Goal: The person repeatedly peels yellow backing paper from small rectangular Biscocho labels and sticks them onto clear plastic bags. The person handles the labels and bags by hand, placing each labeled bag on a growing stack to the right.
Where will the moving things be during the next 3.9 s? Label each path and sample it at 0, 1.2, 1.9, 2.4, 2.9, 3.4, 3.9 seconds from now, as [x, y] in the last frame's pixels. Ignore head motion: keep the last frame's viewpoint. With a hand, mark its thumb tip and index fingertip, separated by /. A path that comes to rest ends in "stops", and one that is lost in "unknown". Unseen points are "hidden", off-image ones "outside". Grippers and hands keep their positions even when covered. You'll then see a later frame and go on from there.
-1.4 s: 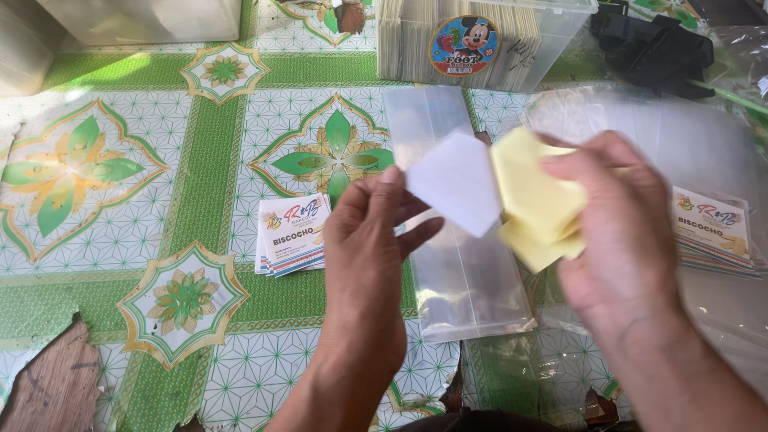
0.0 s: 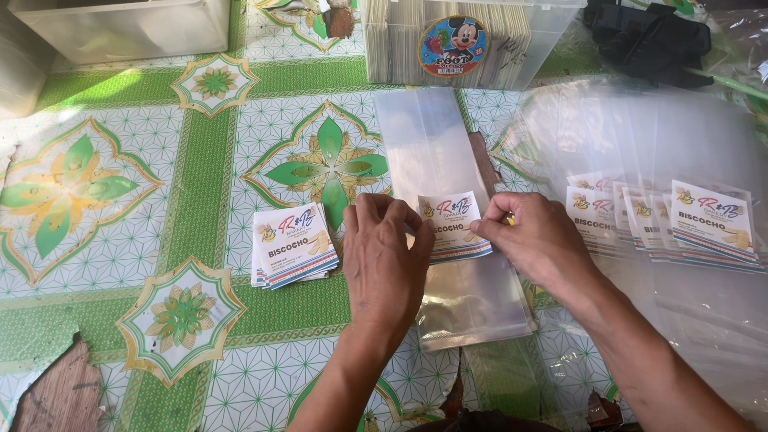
yellow backing paper bunch: [509, 220] outside [514, 266] [529, 266] [537, 260] [550, 259] [561, 262]
Biscocho label: [454, 226] [699, 207] [721, 212] stops
Biscocho label: [292, 239] [284, 232] [447, 235] [461, 253] [473, 255] [484, 256] [481, 254]
clear plastic bag: [451, 218] [692, 219] [718, 221] stops
left hand: [429, 225]/[414, 229] [309, 245]/[303, 242] [396, 208]/[423, 218] [439, 209]/[449, 218] [450, 209]/[457, 222] [447, 208]/[464, 219] [464, 213]/[464, 223]
right hand: [474, 227]/[493, 241] [703, 228]/[714, 224] [436, 225]/[425, 225] [454, 229]/[449, 232] [468, 227]/[462, 229] [475, 220]/[471, 224] [483, 220]/[480, 221]

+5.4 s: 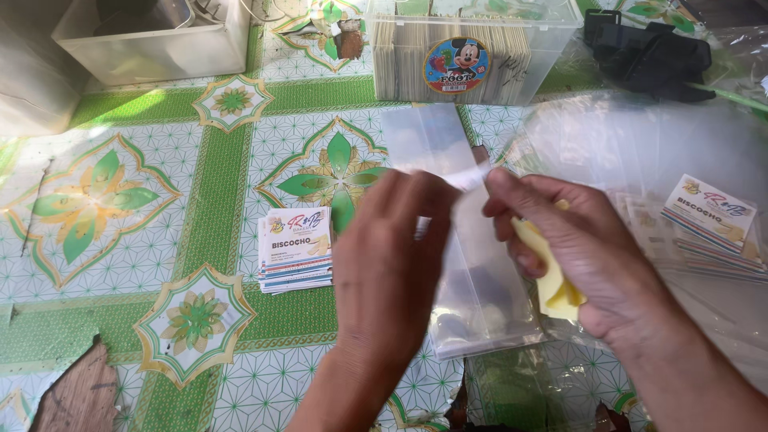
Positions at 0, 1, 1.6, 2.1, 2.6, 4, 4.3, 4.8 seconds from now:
yellow backing paper bunch: [552, 266] [509, 231] [526, 230] hidden hidden [562, 227] [558, 229] [578, 248]
Biscocho label: [462, 182] [460, 236] [451, 235] [653, 198] hidden [702, 221] stops
Biscocho label: [296, 238] [296, 238] [296, 238] [291, 236] [278, 227] [471, 205] [482, 230] [472, 182]
clear plastic bag: [460, 228] [460, 228] [445, 229] [649, 197] hidden hidden hidden hidden
left hand: [448, 208]/[439, 207] [436, 236]/[418, 241] [424, 256]/[400, 206] [301, 276]/[288, 237] [282, 249]/[281, 239] [444, 175]/[442, 200] [446, 179]/[450, 209] [408, 176]/[418, 188]
right hand: [505, 191]/[502, 221] [478, 239]/[499, 251] [485, 228]/[497, 234] [671, 196]/[661, 188] unknown

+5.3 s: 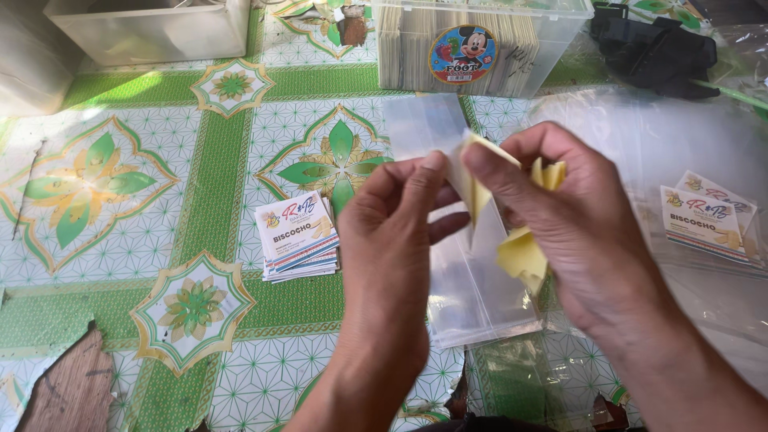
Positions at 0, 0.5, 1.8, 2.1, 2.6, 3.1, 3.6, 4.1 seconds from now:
yellow backing paper bunch: [530, 234] [585, 242] [542, 290] [543, 307] [597, 296] [584, 287] [565, 272] [569, 267]
Biscocho label: [475, 180] [460, 162] [459, 224] [462, 225] [508, 227] [689, 242] [697, 238] [697, 238]
Biscocho label: [295, 228] [295, 228] [295, 228] [295, 228] [295, 228] [306, 208] [353, 188] [498, 223]
clear plastic bag: [458, 220] [458, 220] [458, 220] [458, 220] [506, 220] [689, 240] [692, 232] [692, 232]
left hand: [425, 160]/[438, 174] [466, 161]/[452, 174] [446, 233]/[421, 209] [440, 244]/[432, 195] [403, 242]/[371, 186] [332, 223]/[325, 224] [333, 189]/[331, 186] [452, 178]/[477, 190]
right hand: [496, 161]/[504, 171] [543, 146]/[539, 171] [488, 239]/[518, 245] [489, 238]/[515, 241] [556, 227]/[556, 228] [724, 229]/[731, 228] [484, 210]/[477, 204] [489, 196]/[484, 192]

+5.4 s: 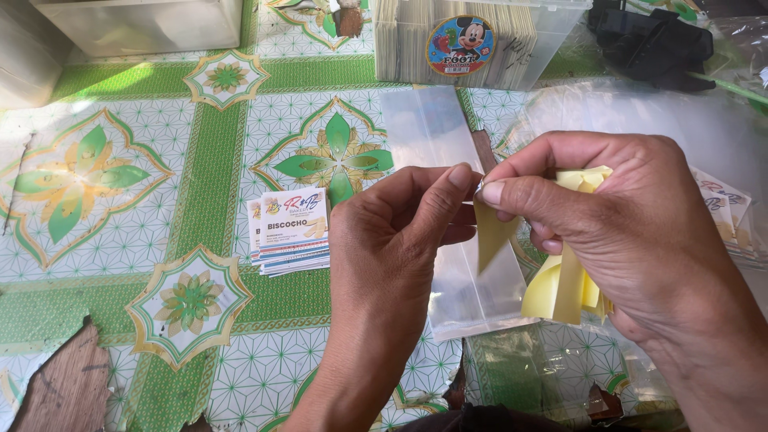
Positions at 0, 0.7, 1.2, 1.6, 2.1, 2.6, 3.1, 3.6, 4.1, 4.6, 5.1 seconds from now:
yellow backing paper bunch: [569, 258] [546, 262] [654, 224] [600, 254] [547, 282] [535, 282] [541, 293] [726, 290] [755, 312] [526, 284] [553, 276]
Biscocho label: [492, 228] [475, 184] [427, 178] [499, 183] [470, 218] [469, 216] [464, 219] [596, 196] [686, 227] [716, 212] [716, 212]
Biscocho label: [294, 220] [294, 220] [294, 220] [294, 220] [294, 220] [294, 220] [294, 220] [294, 220] [308, 213] [381, 205] [480, 197]
clear plastic bag: [455, 214] [455, 214] [455, 214] [455, 214] [455, 214] [455, 214] [455, 214] [590, 196] [685, 225] [707, 212] [707, 212]
left hand: [464, 173]/[479, 181] [453, 167]/[464, 182] [418, 154]/[419, 169] [466, 182]/[432, 180] [440, 214]/[424, 220] [437, 213]/[423, 219] [438, 234]/[425, 191] [378, 251]/[347, 193] [323, 234]/[315, 231] [357, 204]/[358, 200] [420, 183]/[451, 201]
right hand: [495, 196]/[490, 198] [494, 179]/[507, 181] [634, 128]/[636, 134] [546, 178]/[540, 193] [500, 223]/[503, 230] [496, 222]/[501, 230] [487, 231]/[516, 235] [648, 220]/[643, 219] [661, 218]/[663, 216] [434, 224]/[430, 218] [470, 195]/[459, 198]

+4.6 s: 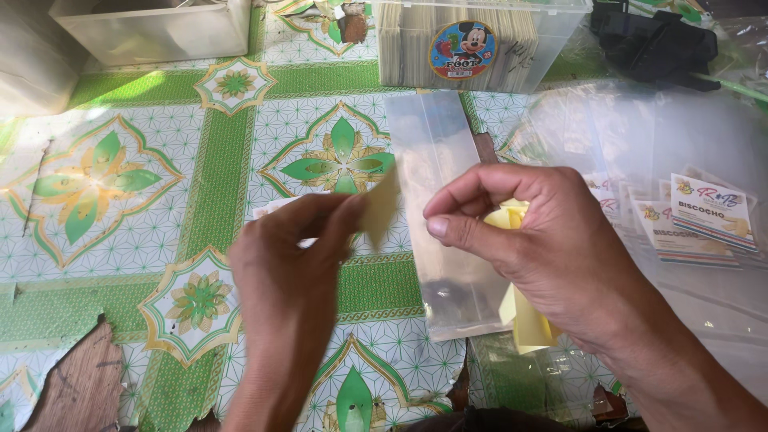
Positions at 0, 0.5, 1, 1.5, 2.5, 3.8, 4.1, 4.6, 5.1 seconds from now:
yellow backing paper bunch: [523, 282] [549, 274] [553, 272] [553, 273] [568, 274] [530, 276] [537, 290] [727, 298] outside
Biscocho label: [382, 206] [476, 197] [463, 225] [486, 238] [485, 184] [461, 226] [460, 232] [595, 226] [704, 239]
clear plastic bag: [454, 216] [454, 216] [454, 216] [454, 216] [454, 216] [454, 216] [462, 220] [593, 222] [700, 235]
left hand: [359, 206]/[360, 202] [419, 185]/[449, 202] [448, 183]/[455, 192] [458, 192]/[472, 205] [472, 197]/[464, 204] [437, 218]/[417, 218] [433, 232]/[429, 198] [374, 249]/[340, 191] [335, 247]/[329, 237]
right hand: [433, 225]/[429, 219] [467, 196]/[458, 199] [470, 198]/[470, 190] [483, 203]/[475, 199] [529, 182]/[528, 203] [479, 226]/[517, 244] [482, 237]/[511, 235] [646, 231]/[649, 226] [691, 219]/[700, 218]

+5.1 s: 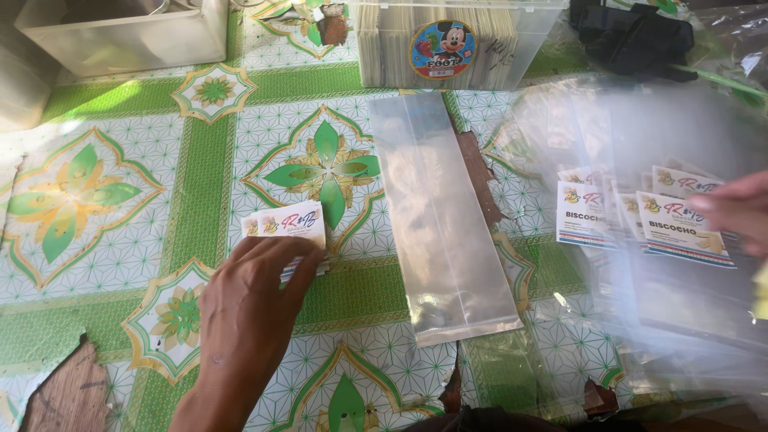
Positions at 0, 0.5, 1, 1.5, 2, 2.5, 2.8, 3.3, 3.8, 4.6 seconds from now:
yellow backing paper bunch: [761, 288] [541, 275] [555, 282] [553, 282] [547, 283] [528, 272] [565, 195] [557, 270] [529, 275] [514, 283]
Biscocho label: [292, 228] [445, 206] [469, 238] [474, 246] [475, 250] [449, 196] [443, 186] [472, 179] [442, 227] [444, 226]
left hand: [316, 258]/[310, 247] [384, 172]/[426, 187] [432, 199]/[449, 206] [446, 202]/[455, 211] [447, 200]/[461, 220] [409, 186]/[427, 203] [368, 187]/[394, 203] [451, 201]/[437, 203] [414, 223]/[400, 228] [418, 225]/[404, 193]
right hand: [669, 209]/[678, 208] [453, 193]/[437, 194] [464, 217]/[463, 210] [471, 216]/[469, 209] [471, 219]/[467, 216] [489, 187]/[493, 191] [581, 155]/[595, 153] [498, 192]/[500, 208] [461, 223]/[472, 238] [458, 225]/[493, 225]

